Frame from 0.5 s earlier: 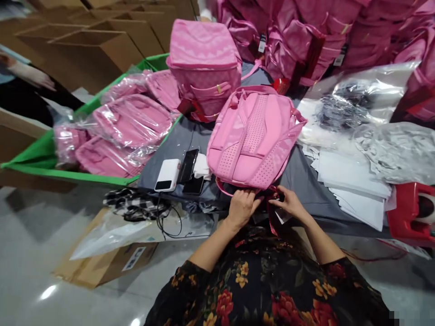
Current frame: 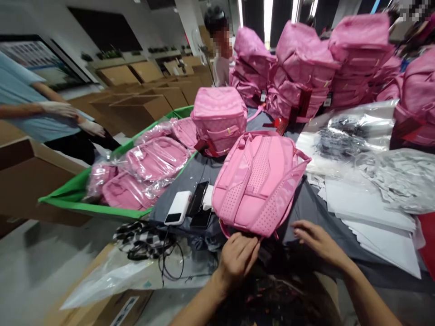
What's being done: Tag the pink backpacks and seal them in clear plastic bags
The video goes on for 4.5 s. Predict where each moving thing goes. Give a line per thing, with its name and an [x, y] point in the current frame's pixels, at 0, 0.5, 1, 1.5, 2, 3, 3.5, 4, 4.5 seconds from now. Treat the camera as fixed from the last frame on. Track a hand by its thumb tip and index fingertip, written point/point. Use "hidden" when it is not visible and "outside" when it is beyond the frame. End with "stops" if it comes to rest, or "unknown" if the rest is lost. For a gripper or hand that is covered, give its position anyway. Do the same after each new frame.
pink backpack: [260, 183] [252, 183] [253, 176] stops
white tissue paper sheet: hidden hidden hidden hidden [378, 233] [380, 234] [390, 235] [317, 263] [300, 273]
left hand: [255, 241]/[259, 237] [264, 222]/[255, 209] [268, 218]/[268, 203] [257, 240]/[257, 229] [276, 236]/[270, 231] [278, 261]/[286, 253] [310, 269]/[310, 244] [315, 268]/[309, 266] [282, 253]/[284, 269]
right hand: [293, 229]/[288, 229] [273, 158]/[279, 155] [282, 185]/[284, 181] [275, 243]/[276, 233] [344, 234]/[340, 231] [375, 214]/[381, 223] [392, 233]/[387, 235] [310, 271]/[310, 257] [297, 253]/[295, 245]

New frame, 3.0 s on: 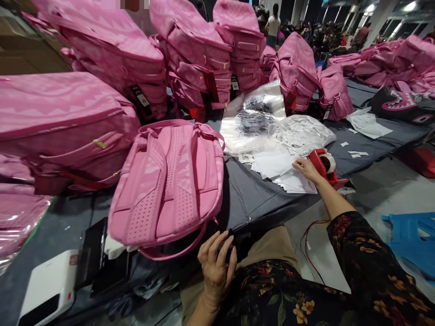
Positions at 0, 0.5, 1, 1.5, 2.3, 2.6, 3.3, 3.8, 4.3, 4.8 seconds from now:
white tissue paper sheet: [294, 178] [293, 176] [257, 227] [244, 246] [241, 227] [229, 234] [220, 236] [213, 227] [216, 248] [235, 229]
left hand: [230, 248]/[232, 236] [255, 235]/[246, 215] [260, 231]/[257, 232] [228, 239]/[238, 250] [210, 236]/[215, 238] [233, 232]/[236, 227] [211, 226]/[212, 223] [213, 215]/[213, 216] [205, 225]/[210, 223] [214, 219]/[213, 220]
right hand: [289, 166]/[294, 170] [295, 174]/[295, 177] [254, 236]/[255, 224] [240, 229]/[240, 223] [231, 212]/[244, 214] [209, 214]/[224, 217] [213, 219]/[222, 218] [214, 213]/[214, 212] [219, 227]/[211, 224] [217, 214]/[216, 212]

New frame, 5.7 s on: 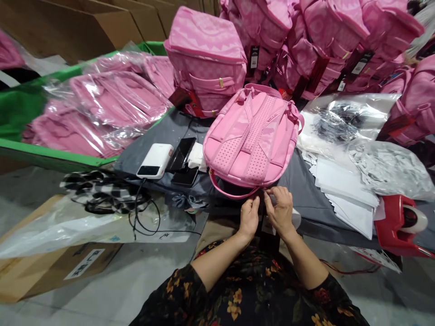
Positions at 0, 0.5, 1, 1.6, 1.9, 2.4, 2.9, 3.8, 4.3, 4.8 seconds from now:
white tissue paper sheet: [285, 216] [271, 206] [269, 214] [272, 212] [270, 212] [278, 216] [278, 215] [279, 218] [284, 221] [303, 245]
strip of clear tape: hidden hidden hidden [412, 242] [424, 259] [323, 210] [271, 188] hidden hidden hidden
left hand: [260, 197]/[262, 204] [265, 194]/[267, 188] [269, 194]/[265, 199] [272, 197]/[266, 200] [270, 197]/[265, 199] [275, 196]/[268, 197] [271, 196]/[268, 191] [268, 192]/[263, 188] [267, 203]/[267, 194] [247, 157]/[249, 152]
right hand: [267, 192]/[266, 195] [268, 191]/[267, 195] [329, 206]/[325, 208] [411, 237]/[412, 247] [426, 257]/[431, 265] [324, 210]/[322, 218] [266, 192]/[270, 192] [269, 191]/[272, 197] [273, 192]/[270, 205] [313, 214]/[310, 214]

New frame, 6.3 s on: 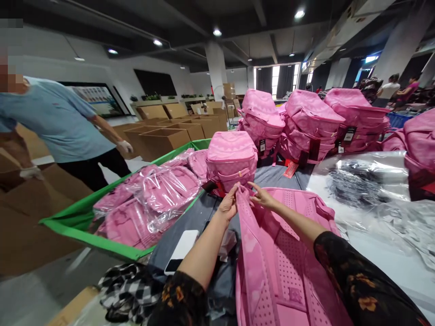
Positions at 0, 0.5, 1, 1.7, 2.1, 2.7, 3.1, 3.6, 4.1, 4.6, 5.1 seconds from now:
pink backpack: [289, 263] [295, 280] [292, 280] [288, 269] [291, 272] [301, 279] [294, 275] [292, 263] [294, 278] [290, 282] [293, 271]
left hand: [242, 183]/[242, 192] [265, 183]/[262, 187] [312, 194]/[305, 198] [298, 195]/[295, 200] [279, 183]/[274, 188] [313, 182]/[306, 185] [295, 192]/[292, 197] [274, 188]/[265, 183] [273, 207]/[273, 199] [275, 206]/[274, 201] [293, 223]/[286, 208]

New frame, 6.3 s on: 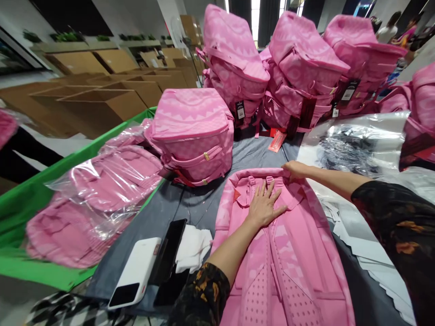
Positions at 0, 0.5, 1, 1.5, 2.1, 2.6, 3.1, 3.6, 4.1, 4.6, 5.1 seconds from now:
pink backpack: [279, 249] [281, 238] [277, 225] [279, 236] [275, 238] [294, 307] [291, 281] [288, 274] outside stops
clear plastic bag with black print: [353, 152] [353, 152] [353, 152] [353, 152] [353, 152] [353, 152] [353, 152] [354, 152] [355, 183] [316, 204] [299, 197]
left hand: [286, 206]/[281, 188] [283, 193]/[279, 180] [268, 192]/[270, 191] [282, 245]/[279, 246] [274, 232]/[272, 215] [295, 281]/[281, 241] [285, 226]/[278, 204] [284, 225]/[278, 204] [294, 218]/[292, 210] [260, 222]/[251, 202] [226, 211]/[227, 208]
right hand: [286, 184]/[283, 173] [284, 170]/[283, 163] [262, 223]/[259, 210] [267, 231]/[260, 227] [266, 289]/[267, 283] [280, 220]/[275, 206] [331, 191]/[331, 181] [369, 153]/[360, 160] [301, 219]/[304, 226] [258, 215]/[265, 206] [370, 227]/[369, 222]

